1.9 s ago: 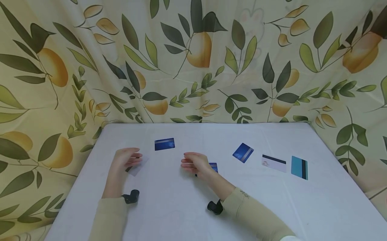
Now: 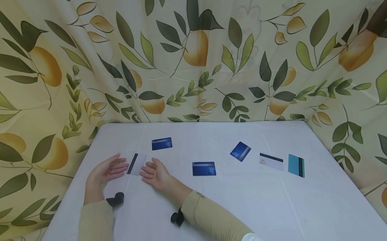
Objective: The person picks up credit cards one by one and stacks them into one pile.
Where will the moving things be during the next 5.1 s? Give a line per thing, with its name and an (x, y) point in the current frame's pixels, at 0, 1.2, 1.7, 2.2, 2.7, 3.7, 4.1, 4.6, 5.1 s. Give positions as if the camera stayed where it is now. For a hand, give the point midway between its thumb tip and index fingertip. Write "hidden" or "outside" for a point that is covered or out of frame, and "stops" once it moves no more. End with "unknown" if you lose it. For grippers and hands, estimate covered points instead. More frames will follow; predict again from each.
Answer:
white card with black stripe: (137, 164) (142, 164) (143, 165) (145, 164) (150, 163) (163, 170) (167, 172) (173, 166) (184, 154)
left hand: (130, 157) (136, 159) (138, 161) (144, 166) (148, 166) (161, 169) (164, 171) (168, 161) (181, 161)
right hand: (156, 161) (162, 159) (162, 160) (162, 160) (166, 159) (180, 162) (184, 164) (191, 160) (203, 153)

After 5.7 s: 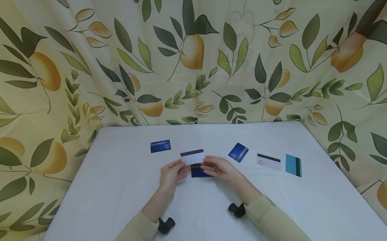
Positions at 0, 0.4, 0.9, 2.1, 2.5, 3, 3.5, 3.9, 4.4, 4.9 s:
white card with black stripe: (193, 157) (197, 161) (202, 167) (202, 170) (202, 170) (202, 170) (201, 170) (201, 170) (195, 170) (195, 170)
left hand: (190, 161) (195, 164) (199, 168) (200, 170) (200, 171) (200, 171) (200, 172) (199, 171) (184, 160) (164, 151)
right hand: (211, 157) (216, 162) (219, 167) (219, 169) (219, 169) (218, 170) (219, 170) (219, 169) (218, 157) (202, 146)

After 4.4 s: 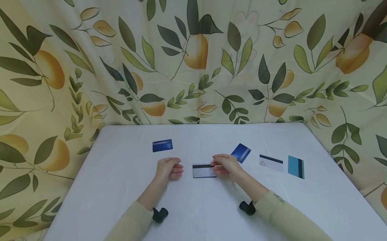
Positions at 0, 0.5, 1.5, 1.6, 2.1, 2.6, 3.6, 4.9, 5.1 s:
left hand: (186, 160) (166, 150) (152, 147) (153, 146) (154, 146) (153, 146) (156, 146) (160, 148) (160, 148)
right hand: (220, 158) (205, 146) (188, 140) (187, 140) (184, 141) (182, 141) (181, 142) (186, 140) (186, 140)

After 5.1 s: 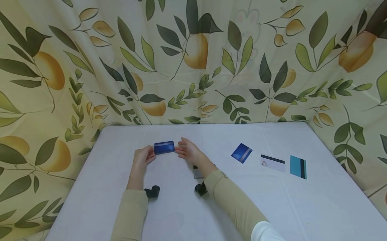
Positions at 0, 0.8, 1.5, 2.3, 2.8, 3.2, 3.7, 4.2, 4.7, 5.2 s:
blue card with silver stripe: (164, 147) (167, 149) (177, 149) (190, 155) (199, 160) (205, 165) (206, 170) stops
left hand: (160, 148) (165, 151) (173, 153) (187, 159) (196, 164) (201, 167) (203, 172) stops
right hand: (187, 140) (189, 144) (194, 149) (208, 155) (217, 163) (222, 167) (224, 170) stops

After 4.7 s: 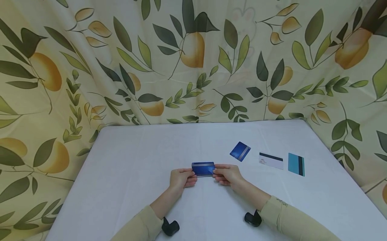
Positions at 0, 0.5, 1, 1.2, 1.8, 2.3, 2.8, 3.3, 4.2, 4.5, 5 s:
left hand: (201, 172) (201, 173) (201, 173) (201, 173) (200, 174) (200, 173) (199, 168) (214, 153) (235, 142) (240, 142) (237, 141)
right hand: (221, 168) (220, 169) (221, 170) (220, 169) (221, 170) (221, 169) (229, 159) (248, 153) (262, 151) stops

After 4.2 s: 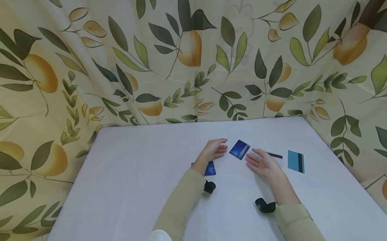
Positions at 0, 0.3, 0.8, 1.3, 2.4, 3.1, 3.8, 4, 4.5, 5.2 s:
blue card with silver stripe: (239, 149) (239, 149) (239, 149) (239, 149) (239, 151) (239, 153) (240, 150) (240, 148) (240, 148) (234, 155)
left hand: (234, 141) (239, 141) (236, 139) (235, 139) (235, 141) (238, 145) (240, 149) (241, 150) (241, 151) (230, 146)
right hand: (261, 149) (261, 149) (261, 149) (260, 148) (261, 148) (257, 151) (256, 151) (256, 151) (255, 150) (249, 154)

